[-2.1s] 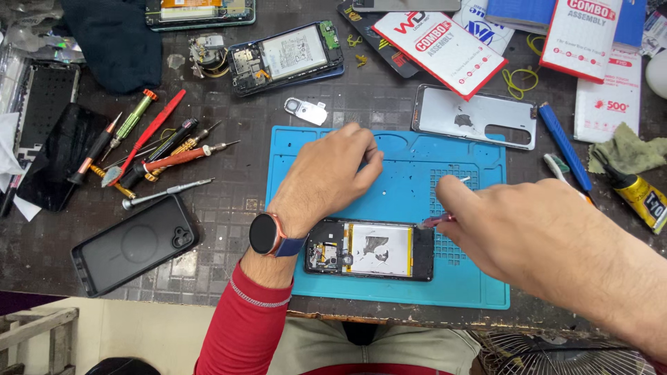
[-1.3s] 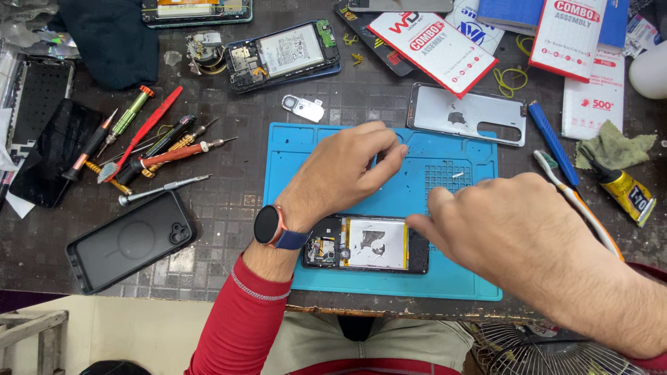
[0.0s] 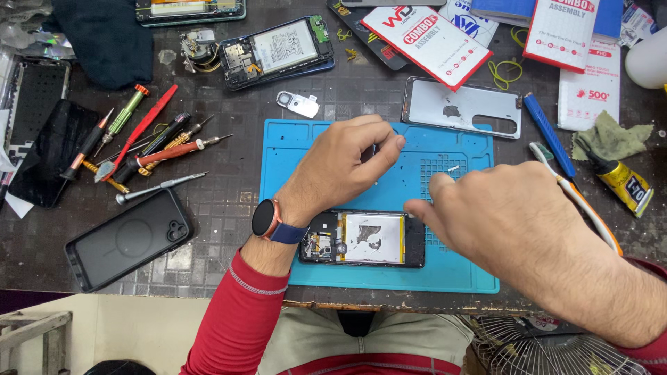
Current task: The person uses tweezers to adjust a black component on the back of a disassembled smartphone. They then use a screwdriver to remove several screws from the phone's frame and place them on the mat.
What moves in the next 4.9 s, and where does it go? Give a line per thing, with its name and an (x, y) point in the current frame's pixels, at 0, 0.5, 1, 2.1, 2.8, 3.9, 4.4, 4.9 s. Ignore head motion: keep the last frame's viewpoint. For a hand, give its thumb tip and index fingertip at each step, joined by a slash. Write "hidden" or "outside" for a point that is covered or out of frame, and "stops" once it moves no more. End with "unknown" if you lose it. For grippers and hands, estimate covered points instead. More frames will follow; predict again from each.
pink precision screwdriver: (429, 208) (430, 210) (499, 196) (502, 185) (504, 185) (451, 236) (446, 240) (439, 252)
left hand: (400, 144)/(383, 155) (401, 145)/(379, 157) (406, 151)/(383, 185) (424, 161)/(405, 202) (424, 160)/(417, 206) (387, 116)/(409, 162) stops
right hand: (423, 221)/(467, 204) (424, 221)/(461, 202) (486, 200)/(505, 180) (462, 175)/(546, 172) (465, 185)/(556, 170) (421, 252)/(469, 206) (418, 255)/(460, 214) (414, 260)/(450, 226)

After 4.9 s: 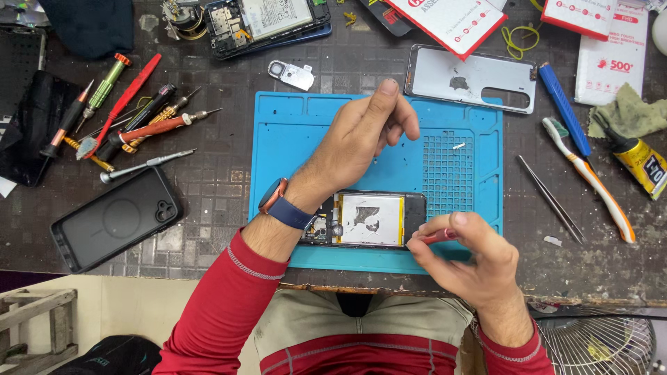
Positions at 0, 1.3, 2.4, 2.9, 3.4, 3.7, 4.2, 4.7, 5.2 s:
pink precision screwdriver: (440, 235) (415, 254) (509, 160) (549, 141) (526, 175) (519, 168) (516, 165) (516, 168) (526, 165)
left hand: (385, 85)/(411, 138) (370, 155)/(373, 148) (381, 124)/(374, 128) (420, 137)/(424, 158) (428, 147)/(416, 183) (433, 153)/(416, 186) (435, 156)/(416, 187) (437, 157)/(423, 187) (432, 142)/(434, 177)
right hand: (413, 242)/(453, 209) (415, 273)/(449, 267) (516, 158)/(522, 168) (567, 141)/(565, 137) (519, 164)/(565, 165) (507, 160)/(569, 150) (505, 158)/(560, 147) (506, 160)/(563, 146) (514, 154)/(572, 138)

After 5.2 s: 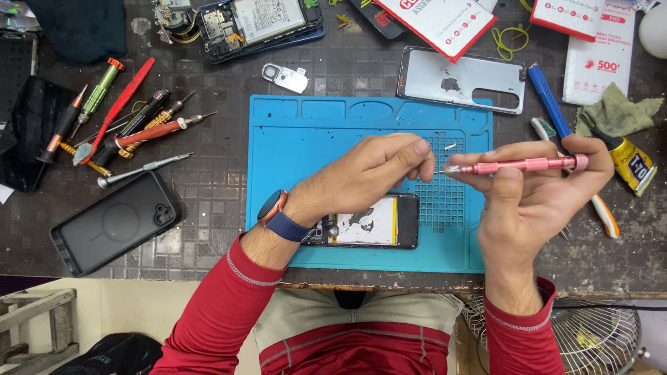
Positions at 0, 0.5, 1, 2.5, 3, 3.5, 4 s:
pink precision screwdriver: (515, 166) (472, 176) (451, 186) (411, 222) stops
left hand: (423, 144)/(426, 178) (407, 122)/(416, 148) (402, 119)/(417, 150) (393, 112)/(412, 144) (389, 132)/(373, 131) (367, 161)/(369, 149) (362, 165)/(368, 153)
right hand: (503, 155)/(559, 140) (456, 180)/(506, 138) (429, 191)/(477, 147) (411, 225)/(419, 211) (420, 237)/(463, 231) (416, 242)/(457, 232) (418, 237)/(453, 227)

